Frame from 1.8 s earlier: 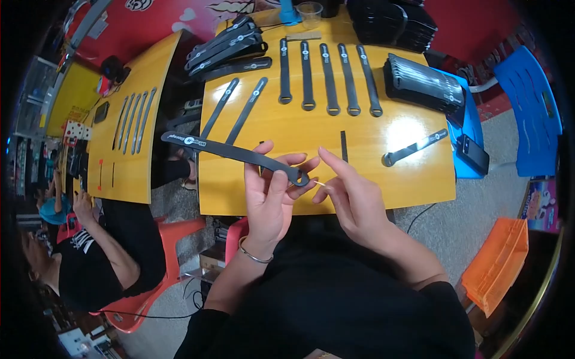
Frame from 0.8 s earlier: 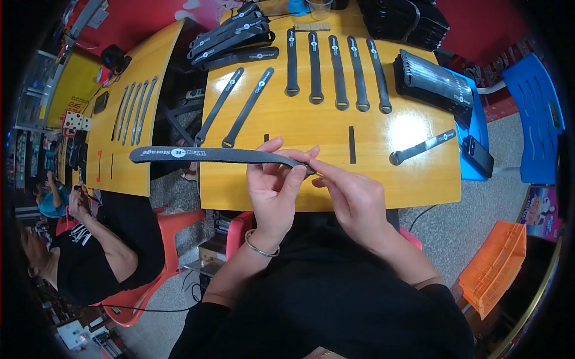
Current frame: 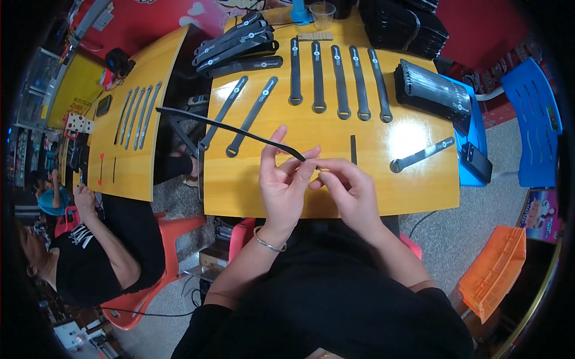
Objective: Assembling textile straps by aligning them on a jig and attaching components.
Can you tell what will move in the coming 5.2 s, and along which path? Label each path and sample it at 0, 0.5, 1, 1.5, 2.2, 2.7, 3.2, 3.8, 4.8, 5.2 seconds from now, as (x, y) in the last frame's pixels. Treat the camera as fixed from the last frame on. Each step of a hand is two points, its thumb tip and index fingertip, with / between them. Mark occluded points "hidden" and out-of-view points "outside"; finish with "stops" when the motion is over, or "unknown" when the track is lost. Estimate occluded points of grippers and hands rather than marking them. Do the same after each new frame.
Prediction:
black logo strap: (239, 131) (253, 123) (256, 127) (262, 118) (268, 115) (270, 116) (287, 103) (289, 117) (289, 129) (318, 153)
thin wooden stick: (323, 170) (322, 161) (319, 161) (318, 159) (321, 155) (323, 152) (331, 150) hidden hidden hidden
left hand: (315, 160)/(293, 135) (325, 167)/(314, 161) (320, 173)/(317, 167) (316, 168)/(314, 166) (321, 164)/(318, 161) (324, 163)/(320, 159) (317, 160)/(313, 162) (321, 173)/(317, 176) (324, 182)/(322, 185) (329, 196)/(320, 195)
right hand: (326, 173)/(318, 161) (331, 173)/(323, 165) (329, 175)/(325, 163) (329, 172)/(325, 161) (330, 167)/(327, 158) (332, 163)/(330, 155) (340, 154)/(334, 148) (324, 181)/(327, 172) (337, 179)/(335, 179) (337, 190)/(341, 185)

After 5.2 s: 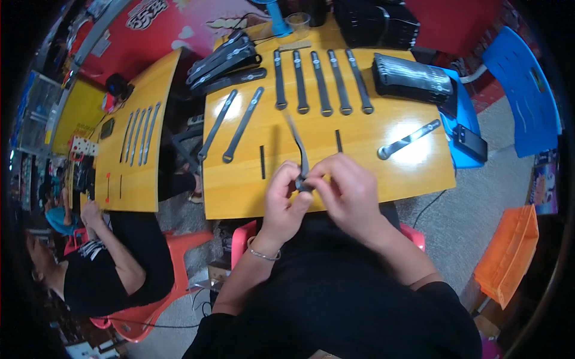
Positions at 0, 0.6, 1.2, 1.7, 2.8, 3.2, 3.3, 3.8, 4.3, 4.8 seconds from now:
black logo strap: (298, 144) (276, 137) (285, 129) (301, 146) (319, 205) (247, 210) (255, 192) (231, 199) (245, 193) (264, 173)
black logo strap: hidden hidden hidden hidden (519, 159) (442, 151) (427, 151) (422, 155) stops
left hand: (313, 182)/(306, 183) (267, 182)/(275, 185) (291, 185)/(296, 182) (321, 206)/(322, 204) (243, 259)/(244, 255) (213, 246)/(231, 242) (210, 247)/(230, 244) (185, 244)/(208, 243) (190, 239)/(211, 237) (216, 221)/(233, 223)
right hand: (319, 174)/(322, 169) (403, 114)/(396, 107) (368, 145)/(372, 117) (318, 228)/(295, 194) (552, 177)/(545, 161) (429, 172)/(431, 156) (412, 179)/(414, 162) (375, 206)/(377, 202) (375, 170)/(373, 169) (366, 179)/(366, 177)

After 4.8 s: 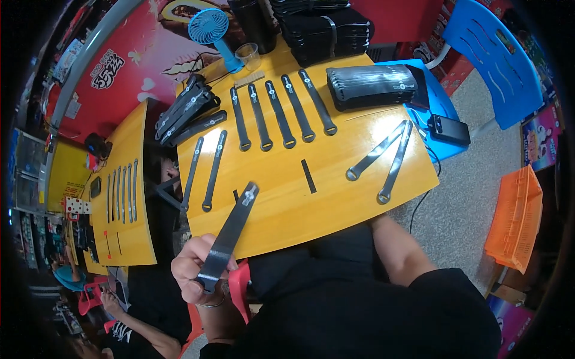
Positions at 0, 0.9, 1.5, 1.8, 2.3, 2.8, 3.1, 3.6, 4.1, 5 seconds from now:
black logo strap: (228, 233) (255, 223) (302, 260) (284, 265) (283, 222) (296, 214) stops
black logo strap: (397, 163) (397, 163) (397, 163) (397, 163) (397, 163) (399, 160) (400, 161) (414, 158) (525, 140) (406, 163)
black logo strap: (378, 151) (378, 151) (378, 151) (378, 151) (378, 151) (378, 151) (384, 145) (386, 152) (387, 139) (373, 131)
left hand: (193, 286)/(212, 281) (210, 288)/(228, 279) (256, 304)/(250, 302) (252, 279)/(249, 283) (255, 231)/(242, 238) (349, 189)/(348, 175) (385, 185)/(388, 154) (376, 197)/(385, 160) (380, 180)/(385, 146) unknown
right hand: (347, 197)/(348, 194) (335, 215)/(342, 208) (363, 278)/(356, 236) (301, 271)/(291, 251) (312, 214)/(311, 209) (399, 187)/(396, 172) (392, 209)/(390, 177) (425, 180)/(422, 175) (532, 142)/(525, 123) (368, 187)/(363, 152)

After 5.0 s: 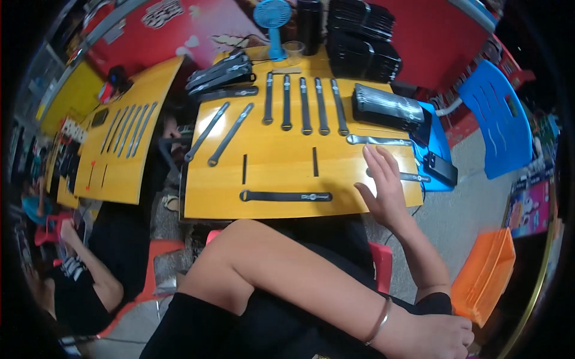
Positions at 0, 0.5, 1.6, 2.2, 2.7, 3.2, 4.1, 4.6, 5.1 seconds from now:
black logo strap: (286, 197) (286, 197) (286, 197) (286, 197) (286, 197) (286, 197) (288, 217) (281, 168) (284, 164)
left hand: outside (445, 337)/(445, 328) (270, 247)/(262, 245) outside (128, 342)/outside (238, 201)/(235, 193) (260, 211)/(255, 203) (247, 158)/(247, 155) (245, 154)/(247, 150)
right hand: (365, 182)/(370, 147) (350, 173)/(348, 147) (346, 245)/(346, 240) (454, 340)/(447, 355) (469, 335)/(457, 358) (419, 200)/(424, 193) (328, 201)/(327, 194) (326, 156)/(326, 155) (327, 149)/(329, 147)

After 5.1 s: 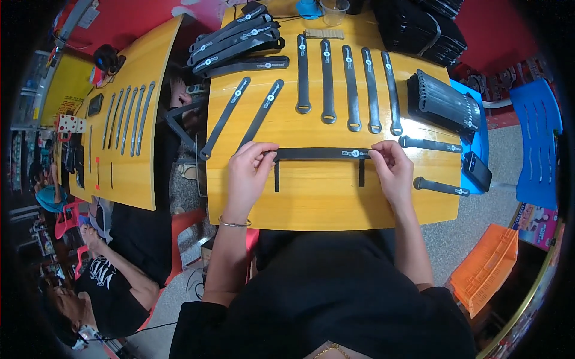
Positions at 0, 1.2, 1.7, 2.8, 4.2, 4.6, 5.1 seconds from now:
black logo strap: (258, 119) (258, 119) (258, 119) (258, 119) (325, 190) (321, 183) (318, 158)
right hand: (374, 149)/(377, 147) (371, 148)/(375, 148) (371, 148)/(375, 149) (330, 186)/(346, 147) (352, 211)/(342, 186) (369, 178)/(362, 176) (376, 161)/(374, 152)

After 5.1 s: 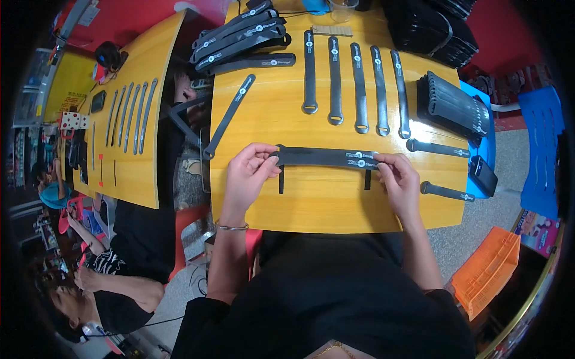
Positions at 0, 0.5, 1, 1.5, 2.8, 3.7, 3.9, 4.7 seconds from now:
left hand: (277, 156)/(277, 147) (275, 156)/(275, 149) (276, 153)/(275, 150) (277, 152)/(275, 149) (275, 153)/(274, 150) (275, 152)/(274, 149) (276, 152)/(275, 149) (302, 165)/(302, 143)
right hand: (382, 165)/(381, 155) (382, 162)/(385, 158) (383, 159)/(386, 158) (382, 159)/(386, 158) (380, 157)/(386, 154) (379, 156)/(386, 153) (378, 156)/(386, 153) (344, 187)/(348, 157)

